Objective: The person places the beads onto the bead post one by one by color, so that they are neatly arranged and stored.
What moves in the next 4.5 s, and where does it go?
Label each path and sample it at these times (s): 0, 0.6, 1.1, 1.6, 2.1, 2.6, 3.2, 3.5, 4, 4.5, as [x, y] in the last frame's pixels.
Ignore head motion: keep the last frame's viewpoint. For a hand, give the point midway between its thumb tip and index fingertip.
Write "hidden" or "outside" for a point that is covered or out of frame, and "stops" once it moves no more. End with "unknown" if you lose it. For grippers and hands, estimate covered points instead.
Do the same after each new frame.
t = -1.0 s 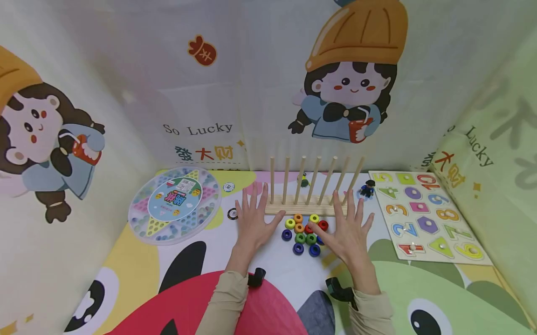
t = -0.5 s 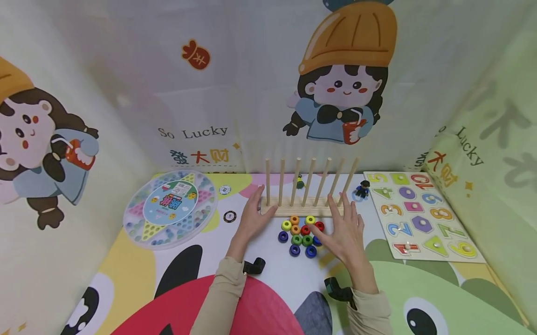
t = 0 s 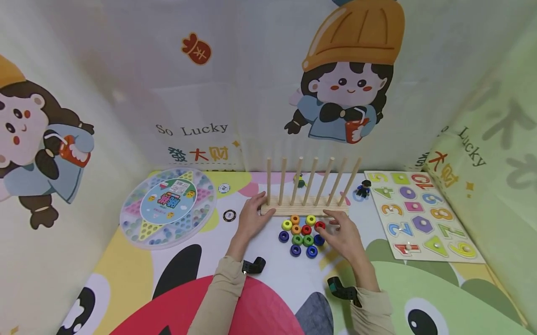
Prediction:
red bead: [320, 225] [320, 225] [319, 212] [302, 186] [283, 168] [275, 154] [268, 203] stops
right hand: [321, 221] [320, 227] [319, 212] [301, 188] [281, 168] [271, 154] [271, 157] [290, 174] [307, 224] [306, 230]

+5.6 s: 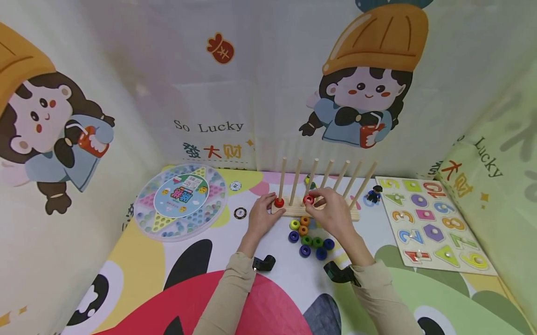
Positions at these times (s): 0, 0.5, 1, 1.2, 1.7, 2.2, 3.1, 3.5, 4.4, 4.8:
red bead: [309, 200] [297, 166] [287, 155] [285, 159] [280, 199] stops
yellow bead: [320, 221] [320, 221] [320, 221] [320, 221] [320, 221] [319, 221] [317, 203] [311, 177] [301, 156] [291, 203]
right hand: [307, 201] [295, 165] [284, 154] [283, 156] [302, 168] [322, 216] [317, 204] [311, 178] [302, 156] [306, 162]

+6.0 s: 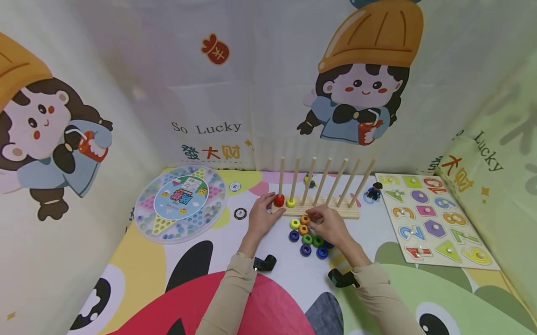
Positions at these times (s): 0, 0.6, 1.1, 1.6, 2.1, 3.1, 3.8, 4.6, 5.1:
yellow bead: [294, 224] [294, 224] [294, 224] [294, 224] [294, 224] [294, 224] [294, 224] [295, 217] [297, 205]
orange bead: [305, 220] [304, 222] [304, 217] [305, 211] [315, 179] [302, 203] stops
right hand: [307, 220] [304, 226] [304, 221] [304, 214] [316, 181] [317, 161] [296, 212] [292, 220] [294, 207]

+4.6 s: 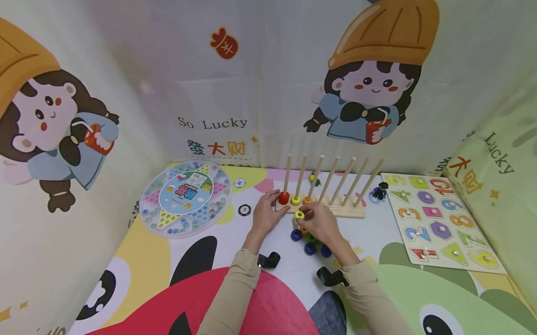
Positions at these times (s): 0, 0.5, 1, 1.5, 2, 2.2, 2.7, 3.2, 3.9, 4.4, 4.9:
yellow bead: [300, 215] [302, 203] [303, 195] [308, 183] [308, 174] [308, 172] [310, 159] [307, 153] [297, 197] stops
right hand: [297, 218] [300, 206] [302, 197] [307, 183] [309, 175] [309, 173] [311, 160] [307, 154] [307, 186] [306, 217] [303, 233]

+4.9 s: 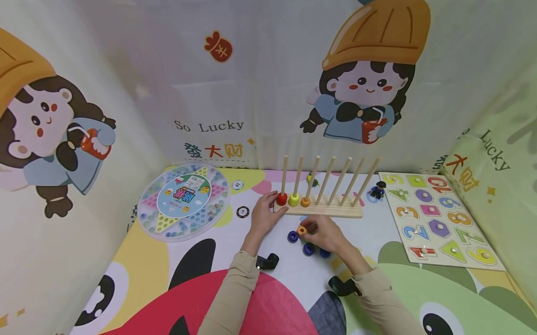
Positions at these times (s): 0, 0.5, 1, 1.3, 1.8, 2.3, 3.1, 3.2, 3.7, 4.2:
orange bead: [302, 230] [301, 222] [310, 195] [313, 183] [316, 172] [322, 154] [306, 198] stops
purple bead: [293, 236] [293, 236] [293, 236] [293, 236] [293, 236] [293, 236] [293, 236] [293, 236] [292, 238] [309, 205]
right hand: [301, 234] [300, 225] [310, 197] [313, 184] [317, 174] [324, 155] [305, 207] [300, 217] [289, 242] [308, 208]

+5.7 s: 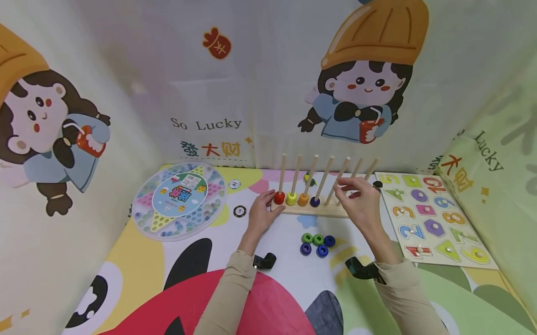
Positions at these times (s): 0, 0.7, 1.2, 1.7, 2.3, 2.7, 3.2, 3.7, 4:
purple bead: [305, 249] [305, 249] [303, 250] [302, 232] [329, 185] [337, 160] [333, 155] [315, 198] [315, 198]
right hand: [337, 187] [304, 243] [302, 252] [301, 234] [329, 187] [339, 162] [335, 155] [334, 165] [325, 206]

